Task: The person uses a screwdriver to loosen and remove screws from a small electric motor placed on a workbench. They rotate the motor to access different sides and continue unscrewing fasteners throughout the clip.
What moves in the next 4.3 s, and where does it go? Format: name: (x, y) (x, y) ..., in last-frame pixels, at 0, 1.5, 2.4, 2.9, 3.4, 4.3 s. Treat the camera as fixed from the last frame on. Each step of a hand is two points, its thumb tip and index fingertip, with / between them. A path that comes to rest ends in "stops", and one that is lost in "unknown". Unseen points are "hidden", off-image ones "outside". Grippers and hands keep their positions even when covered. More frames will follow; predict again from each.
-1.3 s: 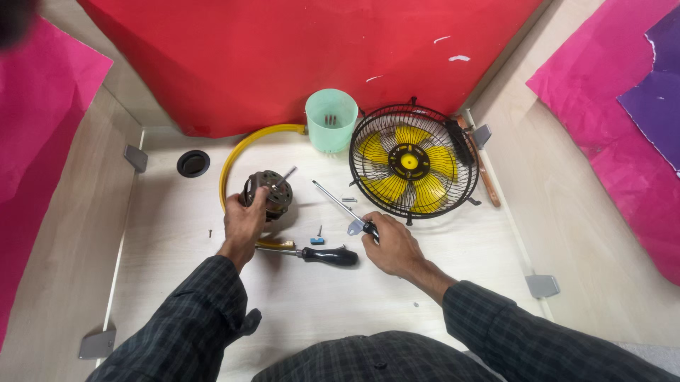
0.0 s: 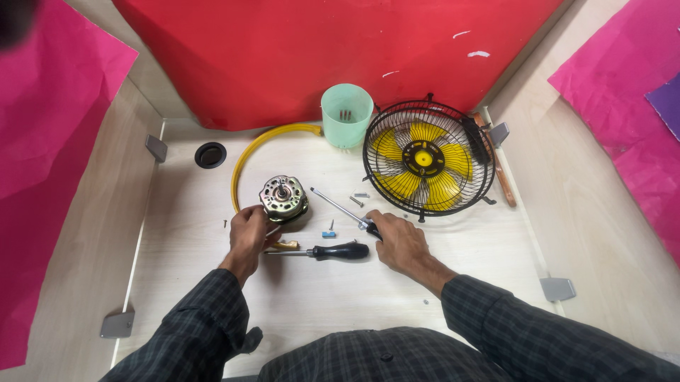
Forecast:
black-handled screwdriver: (359, 221) (342, 209) (342, 209) hidden hidden hidden
black-handled screwdriver: (317, 253) (318, 234) (324, 195) (318, 192) (313, 191) (306, 182)
left hand: (260, 211)/(263, 210) (299, 216)/(295, 216) (296, 222)/(293, 219) (294, 224)/(276, 217) (293, 224)/(278, 216) (297, 224)/(276, 203)
right hand: (384, 243)/(372, 221) (343, 237)/(339, 216) (335, 192)/(345, 158) (325, 190)/(333, 156) (315, 196)/(317, 158) (296, 193)/(294, 145)

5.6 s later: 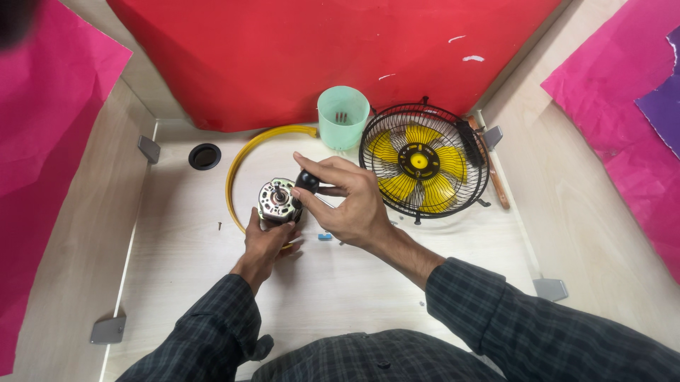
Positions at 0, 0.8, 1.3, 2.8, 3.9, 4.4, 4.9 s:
right hand: (298, 196)/(293, 158) (307, 191)/(294, 155) (312, 182)/(295, 162) (298, 189)/(288, 164) (292, 198)/(276, 180) (294, 196)/(289, 164) (294, 189)/(288, 155)

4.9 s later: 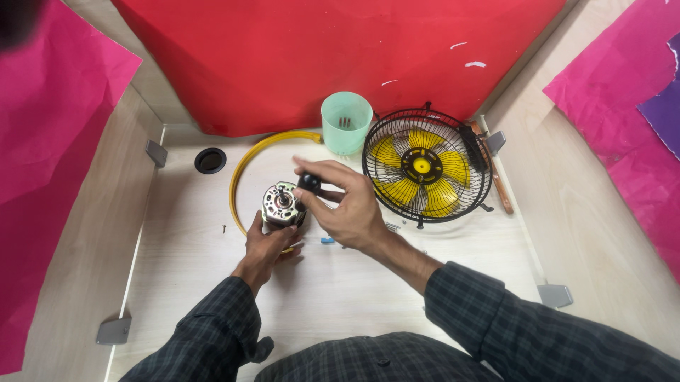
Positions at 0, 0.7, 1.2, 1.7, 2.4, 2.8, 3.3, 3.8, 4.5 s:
small metal electric motor: (284, 205) (283, 205) (284, 203) (283, 204) (284, 206) (289, 206) (299, 207) stops
black-handled screwdriver: (307, 187) (356, 227) (319, 226) (318, 240) (322, 231) (330, 234) (367, 244) (353, 207) (362, 202)
left hand: (295, 231)/(275, 210) (299, 228)/(289, 222) (294, 231)/(297, 227) (294, 234)/(297, 228) (287, 210)/(266, 228) (309, 208)/(275, 206) (290, 205)/(282, 203) (303, 225)/(286, 193) (295, 228)/(289, 219)
right hand: (297, 194)/(292, 161) (319, 215)/(319, 207) (307, 234)/(303, 217) (322, 253)/(303, 222) (323, 244)/(301, 199) (327, 248)/(317, 219) (339, 202)/(341, 199) (373, 184)/(384, 178) (391, 185)/(403, 180)

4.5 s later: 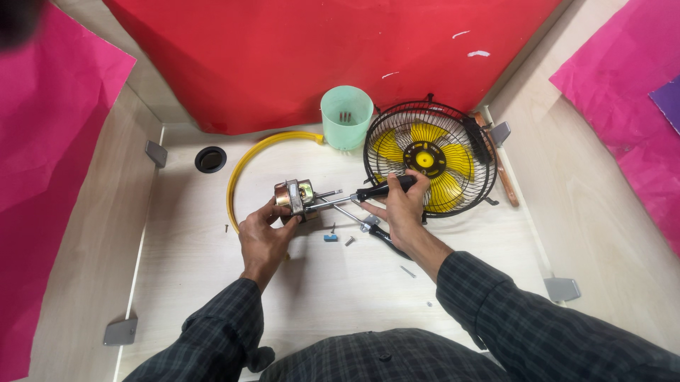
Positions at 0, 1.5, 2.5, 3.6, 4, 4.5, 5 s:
black-handled screwdriver: (361, 195) (362, 193) (367, 201) (319, 205) (339, 221) stops
right hand: (390, 177)/(402, 172) (392, 179)/(398, 170) (407, 167)/(404, 170) (303, 210)/(308, 207) stops

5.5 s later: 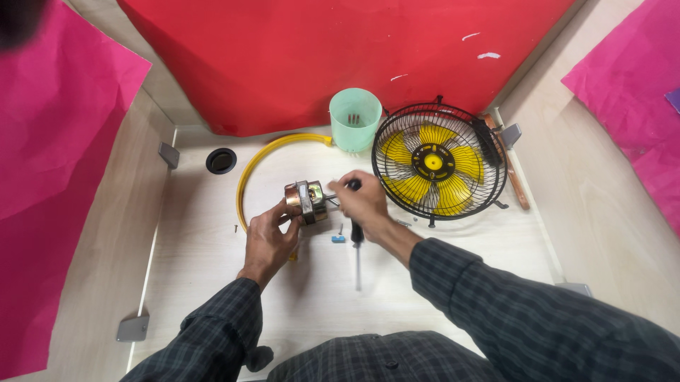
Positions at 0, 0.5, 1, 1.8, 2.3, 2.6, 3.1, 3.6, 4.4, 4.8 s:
black-handled screwdriver: (357, 233) (368, 194) (370, 194) (370, 203) (371, 204) (371, 205) (371, 205) (360, 225) (375, 209) (374, 207)
right hand: (330, 189)/(334, 189) (395, 165)/(407, 156) (400, 168)/(415, 162) (398, 184)/(413, 184) (397, 187)/(412, 192) (397, 188)/(411, 191) (404, 192)/(409, 189) (385, 190)/(387, 193) (416, 188)/(415, 191) (414, 189)/(413, 191)

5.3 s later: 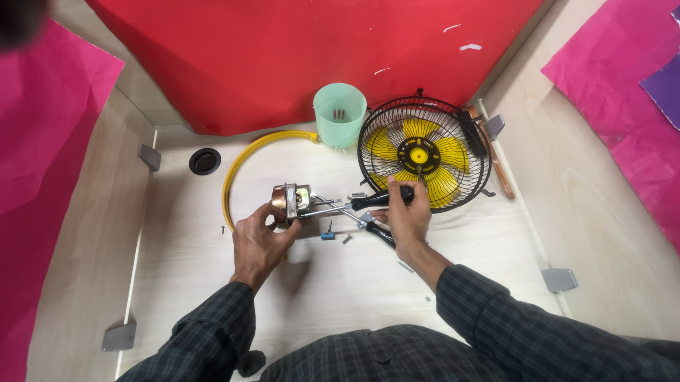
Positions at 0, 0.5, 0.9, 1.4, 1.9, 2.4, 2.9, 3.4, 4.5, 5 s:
left hand: (297, 225)/(284, 218) (298, 226)/(282, 218) (297, 222)/(282, 214) (293, 220)/(278, 216) (294, 223)/(281, 216) (286, 222)/(282, 220) (284, 222)/(283, 219) stops
right hand: (391, 179)/(394, 187) (388, 186)/(391, 199) (384, 195)/(384, 205) (381, 197)/(381, 206) (381, 201)/(383, 202) (383, 202)/(388, 197) (381, 200)/(390, 195) (382, 193)/(390, 196) (383, 200)/(385, 198) (377, 201)/(391, 193)

